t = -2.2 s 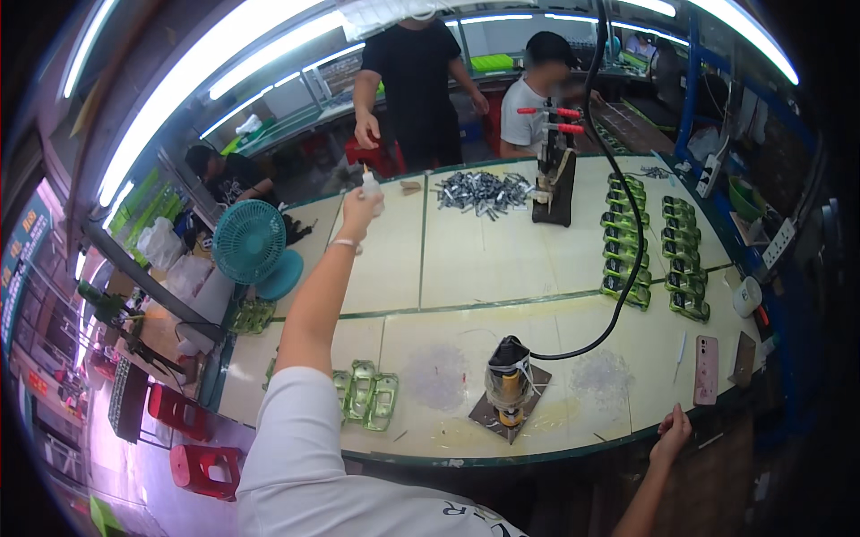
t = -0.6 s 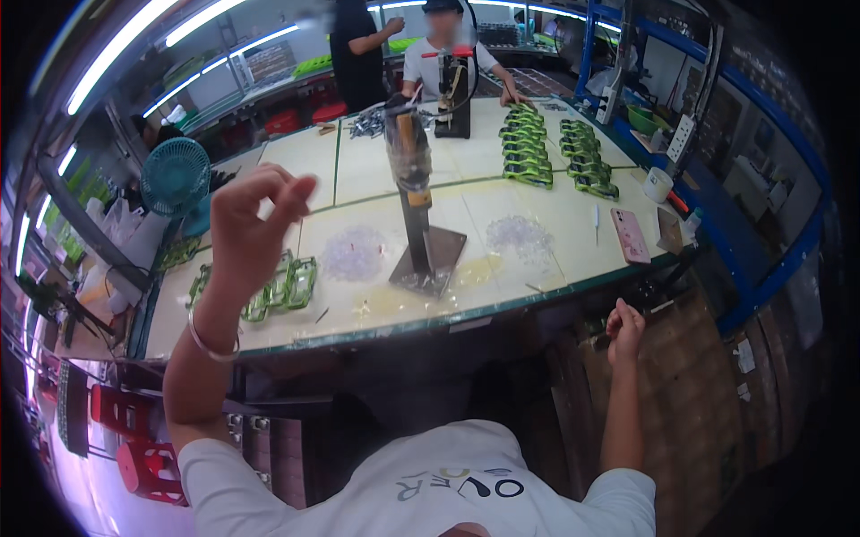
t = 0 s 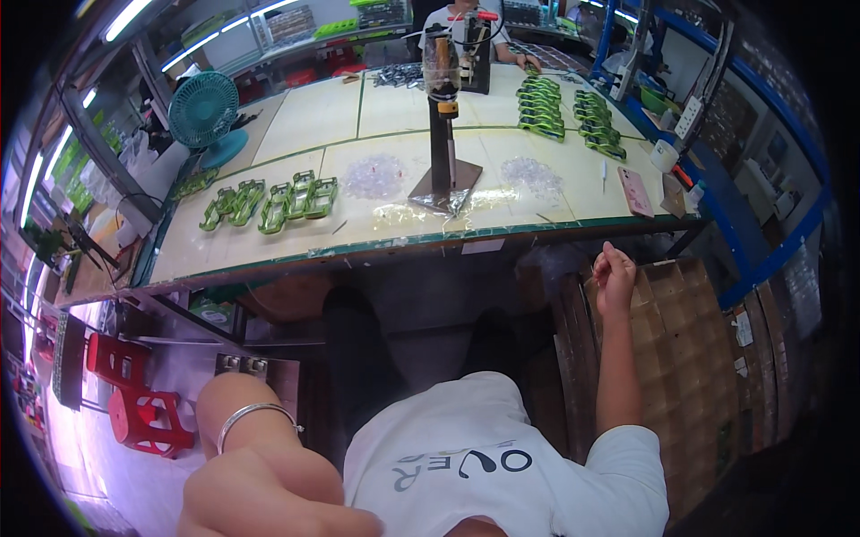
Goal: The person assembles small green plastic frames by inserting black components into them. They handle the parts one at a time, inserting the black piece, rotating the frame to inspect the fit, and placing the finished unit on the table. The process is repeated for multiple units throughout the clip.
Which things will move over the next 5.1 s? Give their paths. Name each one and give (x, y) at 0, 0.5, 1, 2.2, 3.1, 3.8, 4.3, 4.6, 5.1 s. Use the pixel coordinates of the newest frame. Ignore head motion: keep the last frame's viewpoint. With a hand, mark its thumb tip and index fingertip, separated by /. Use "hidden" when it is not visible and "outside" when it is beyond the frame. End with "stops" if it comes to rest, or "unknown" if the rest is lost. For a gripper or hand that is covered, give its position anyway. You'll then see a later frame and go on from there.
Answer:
green toy car shell: (322, 197) (322, 197) (322, 197) (323, 197) (474, 298) (481, 280) (435, 298) (464, 312) (488, 270)
right hand: (607, 243)/(606, 263) (595, 255)/(595, 272) (534, 286)/(536, 303) (508, 294)/(511, 310) (480, 300)/(465, 289) (474, 276)/(459, 266) (433, 295)/(419, 283) (470, 294)/(442, 297) (478, 310)/(489, 253)

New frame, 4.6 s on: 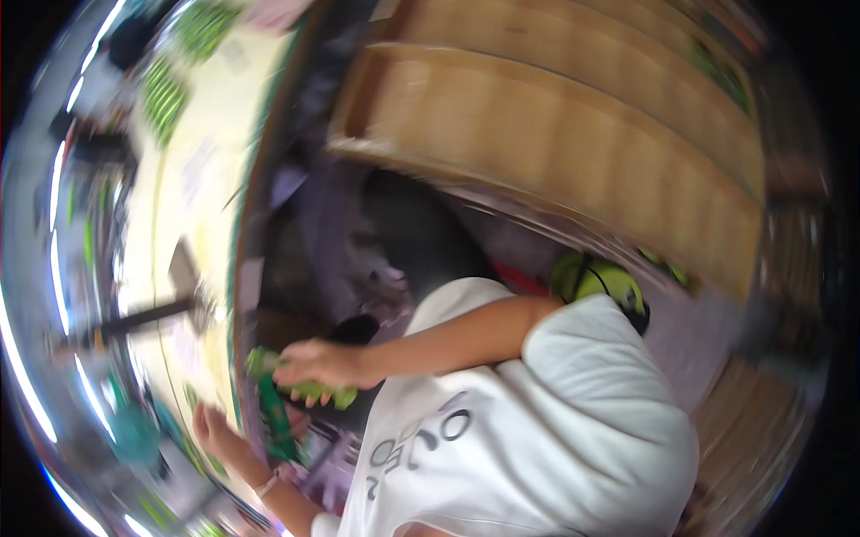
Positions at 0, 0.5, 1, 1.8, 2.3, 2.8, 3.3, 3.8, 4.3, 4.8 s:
green toy car shell: (301, 377) (293, 330) (292, 343) (298, 336) (307, 338) (312, 342) (302, 333) (317, 329) (349, 342) (351, 349)
left hand: (209, 410)/(203, 403) (266, 409)/(240, 402) (280, 398)/(251, 392) (294, 388)/(251, 379) (272, 374)/(263, 362) (269, 377)/(281, 351) (260, 380)/(271, 349) (266, 370)/(272, 347) (291, 370)/(303, 350) (297, 375)/(307, 359)
right hand: (278, 378)/(284, 382) (299, 374)/(239, 336) (304, 374)/(247, 345) (307, 370)/(259, 337) (311, 366)/(270, 335) (317, 365)/(274, 336) (309, 360)/(260, 335) (255, 302)/(238, 273) (244, 143)/(250, 138) (254, 144)/(262, 137)

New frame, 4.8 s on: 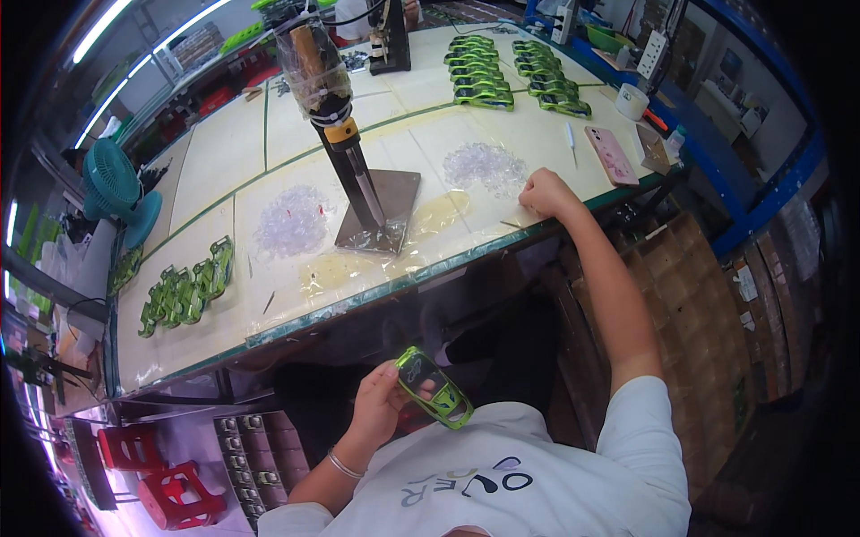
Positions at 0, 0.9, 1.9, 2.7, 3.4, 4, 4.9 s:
green toy car shell: (434, 388) (458, 350) (456, 345) (453, 333) (417, 263) (422, 256) (428, 246)
left hand: (392, 367)/(414, 364) (447, 349)/(453, 337) (446, 343)/(454, 334) (419, 337)/(428, 288) (390, 273)/(390, 226) (393, 259)/(394, 228) (424, 315)/(371, 239)
right hand: (524, 200)/(529, 203) (486, 330)/(484, 325) (473, 345)/(466, 293) (461, 319)/(440, 277) (431, 219)/(387, 231) (444, 209)/(392, 232) (438, 206)/(395, 239)

